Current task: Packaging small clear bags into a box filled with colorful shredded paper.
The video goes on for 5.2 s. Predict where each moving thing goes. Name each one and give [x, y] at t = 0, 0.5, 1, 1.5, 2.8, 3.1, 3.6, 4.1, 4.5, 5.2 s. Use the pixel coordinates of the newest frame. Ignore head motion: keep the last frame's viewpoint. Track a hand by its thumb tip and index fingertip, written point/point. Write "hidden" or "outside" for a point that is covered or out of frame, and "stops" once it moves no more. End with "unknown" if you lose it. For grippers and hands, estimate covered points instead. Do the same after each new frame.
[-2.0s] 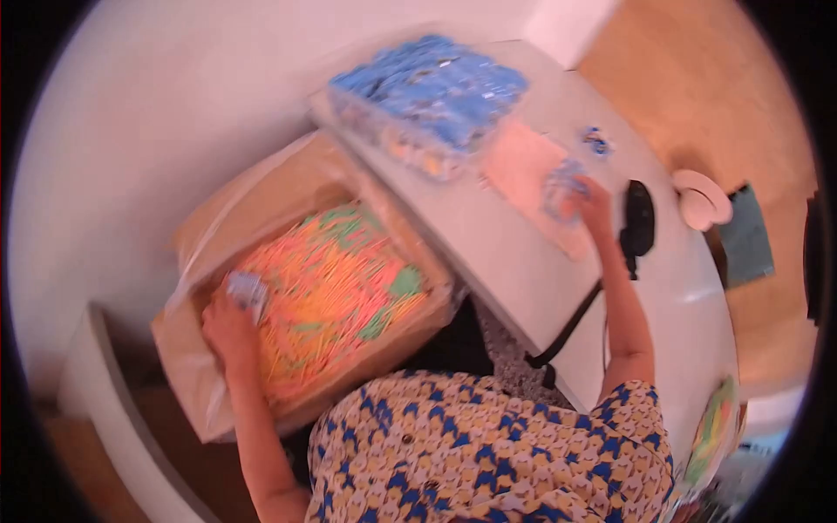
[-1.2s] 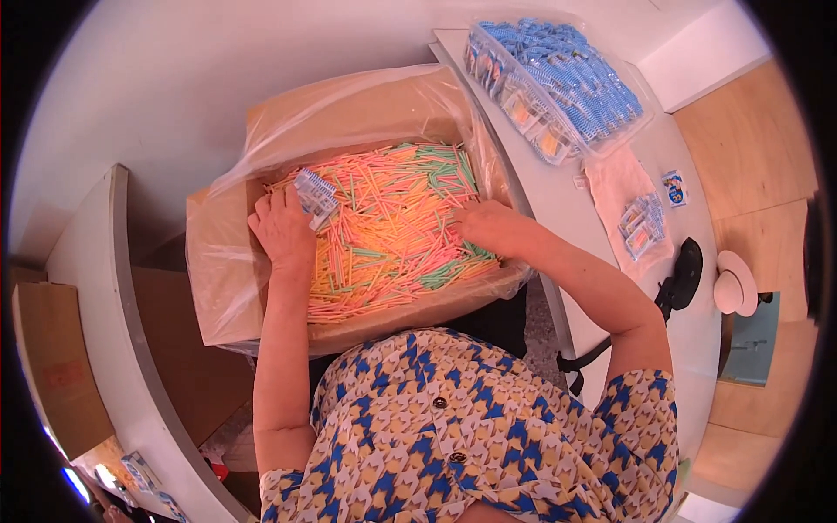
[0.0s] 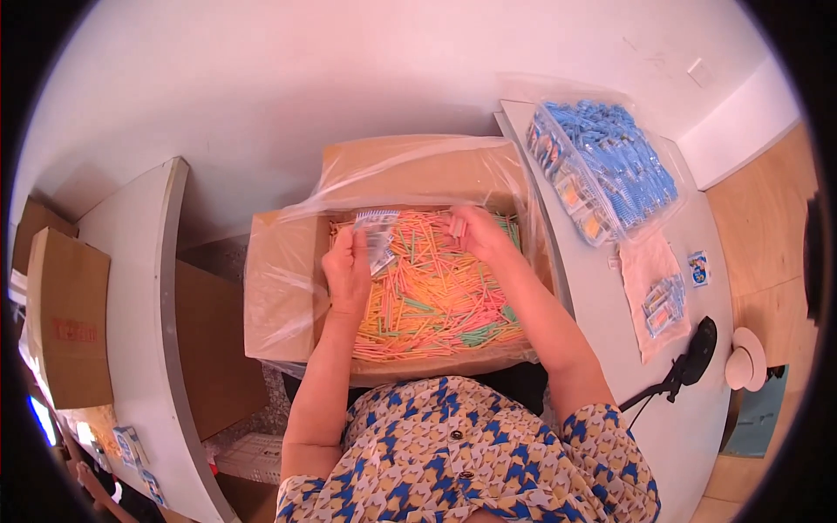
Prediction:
clear packet with blue striped edges: [374, 233] [417, 261] [416, 258] [442, 292] [434, 272] [440, 276] [450, 263] [665, 301] stops
clear packet with blue striped edges: hidden [362, 246] [362, 246] [362, 246] [362, 246] [362, 246] [362, 246] [362, 246] [362, 246] [378, 235]
bunch of pink sticks: [458, 229] [471, 237] [469, 240] [435, 246] [465, 276] [458, 268] hidden hidden hidden hidden
left hand: [362, 233]/[363, 223] [410, 246]/[419, 252] [407, 248]/[415, 254] [435, 283]/[442, 283] [425, 271]/[429, 266] [432, 278]/[436, 274] [424, 263]/[432, 265] [355, 252]/[356, 228] [353, 251]/[355, 218] [364, 246]/[359, 242]
right hand: [453, 208]/[449, 212] [462, 222]/[461, 236] [459, 220]/[463, 243] [422, 245]/[422, 238] [455, 248]/[469, 259] [449, 239]/[464, 247] [452, 262]/[457, 246] [672, 318]/[678, 308] [588, 312]/[583, 303] [513, 301]/[511, 302]

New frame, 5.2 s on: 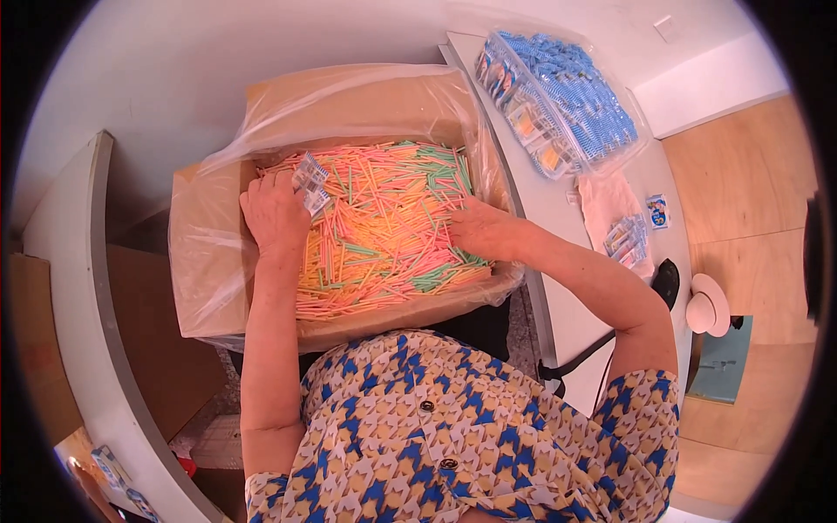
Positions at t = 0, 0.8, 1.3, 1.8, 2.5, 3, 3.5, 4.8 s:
clear packet with blue striped edges: [311, 179] [307, 176] [307, 168] [310, 171] [302, 179] [334, 180] [357, 194] [631, 242]
bunch of green sticks: hidden [423, 182] [436, 125] [425, 93] [400, 183] [404, 160] [379, 164] hidden
left hand: [296, 192]/[290, 189] [293, 190]/[289, 188] [297, 187]/[290, 182] [301, 186]/[294, 178] [281, 187]/[281, 171] [327, 191]/[331, 187] [352, 201]/[356, 191] [286, 202]/[282, 169]
right hand: [466, 240]/[464, 242] [411, 171]/[410, 177] [418, 111]/[426, 134] [415, 78]/[426, 85] [382, 171]/[388, 182] [381, 140]/[390, 163] [351, 149]/[363, 162] [626, 242]/[636, 237]

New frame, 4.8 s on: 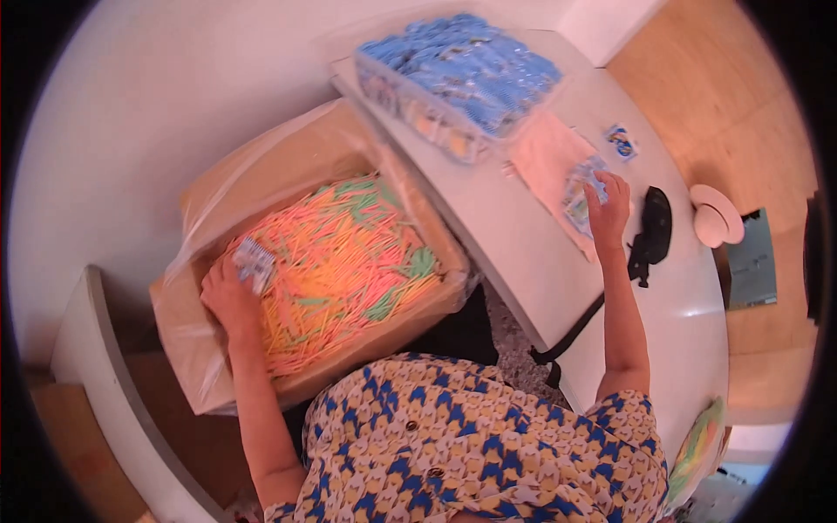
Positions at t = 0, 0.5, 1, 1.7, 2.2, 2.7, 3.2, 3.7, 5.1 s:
clear packet with blue striped edges: [254, 264] [254, 264] [254, 264] [262, 254] [263, 260] [261, 253] [258, 247] [256, 239] [282, 246]
bunch of yellow sticks: hidden hidden hidden [335, 233] [324, 162] [318, 104] [306, 132] [293, 166] [313, 222]
left hand: [243, 280]/[228, 255] [245, 276]/[235, 269] [251, 271]/[238, 270] [252, 270]/[240, 268] [248, 273]/[247, 270] [261, 254]/[247, 243] [263, 254]/[251, 241] [241, 254]/[246, 246] [265, 252]/[274, 254]
right hand: [585, 191]/[593, 182] [399, 274]/[400, 273] [357, 282]/[355, 276] [331, 240]/[339, 244] [307, 189]/[308, 200] [312, 100]/[307, 112] [320, 116]/[323, 115] [276, 167]/[288, 175] [284, 222]/[298, 231]

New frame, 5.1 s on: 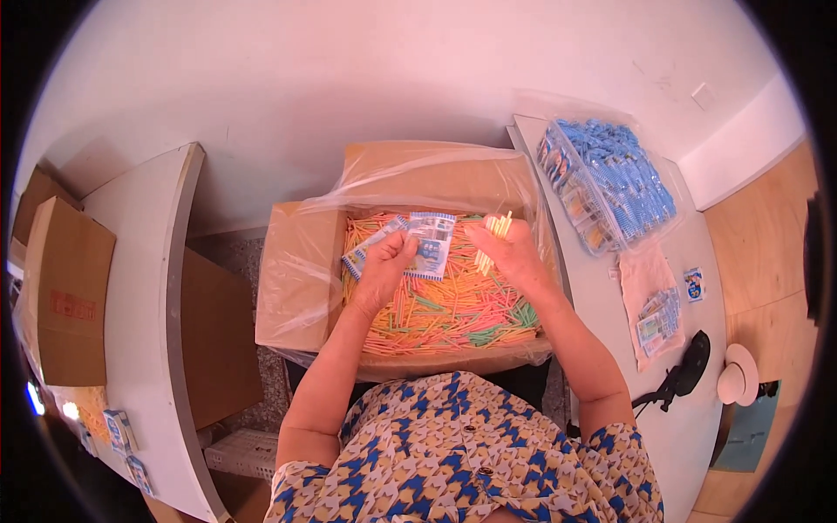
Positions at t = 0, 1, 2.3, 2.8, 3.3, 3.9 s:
clear packet with blue striped edges: [429, 245] [435, 260] [437, 260] [437, 260] [484, 278] [646, 327]
bunch of yellow sticks: [492, 243] [478, 253] [462, 236] [441, 247] hidden hidden
left hand: [420, 242]/[427, 247] [426, 255]/[431, 260] [434, 262]/[439, 258] [427, 256]/[437, 255] [456, 265]/[456, 277] [512, 292]/[515, 285]
right hand: [470, 230]/[472, 242] [454, 258]/[468, 269] [440, 233]/[450, 238] [453, 240]/[442, 222] [518, 279]/[517, 259] [663, 331]/[669, 327]

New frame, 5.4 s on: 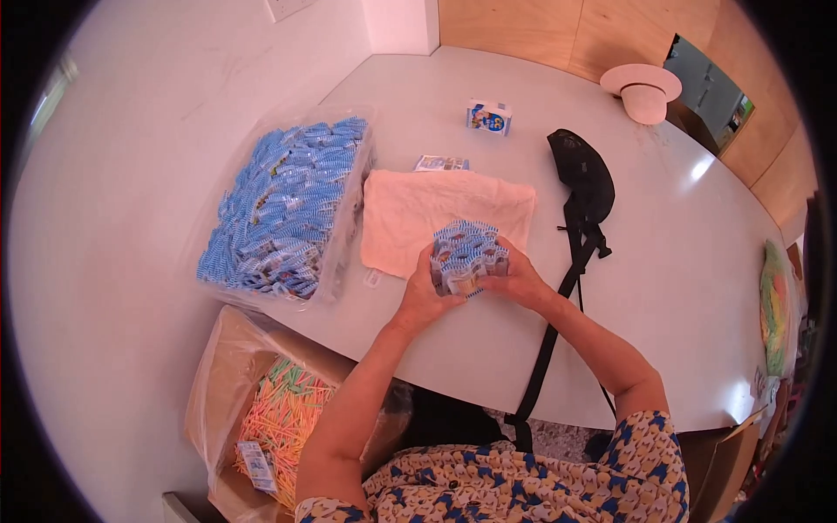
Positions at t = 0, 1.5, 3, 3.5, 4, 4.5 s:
stack of filled blue striped packets: [468, 258] [460, 296] [388, 115] [355, 140] hidden hidden
left hand: [466, 297]/[444, 244] [334, 164]/[332, 154] [353, 161]/[355, 156] [356, 164]/[358, 153] [292, 192]/[282, 159] [316, 436]/[308, 420]
right hand: [479, 283]/[475, 243] [480, 309]/[467, 287] [395, 132]/[396, 107] [359, 138]/[357, 133] [353, 124]/[351, 106] [504, 350]/[487, 339]

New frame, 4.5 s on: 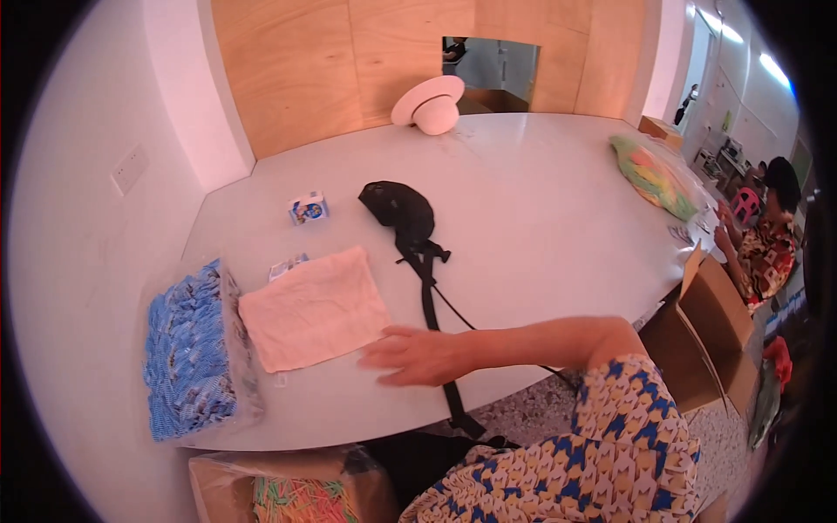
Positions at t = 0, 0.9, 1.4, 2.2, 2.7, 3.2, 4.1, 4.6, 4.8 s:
left hand: outside/[304, 517] outside/[331, 518] outside unknown
right hand: [405, 378]/[385, 378] [554, 317]/[562, 331] [556, 308]/[559, 325] [546, 313]/[550, 329] [546, 318]/[556, 329] [546, 320]/[560, 328] [551, 311]/[565, 318] [356, 505]/[350, 506] [351, 517]/[347, 519]

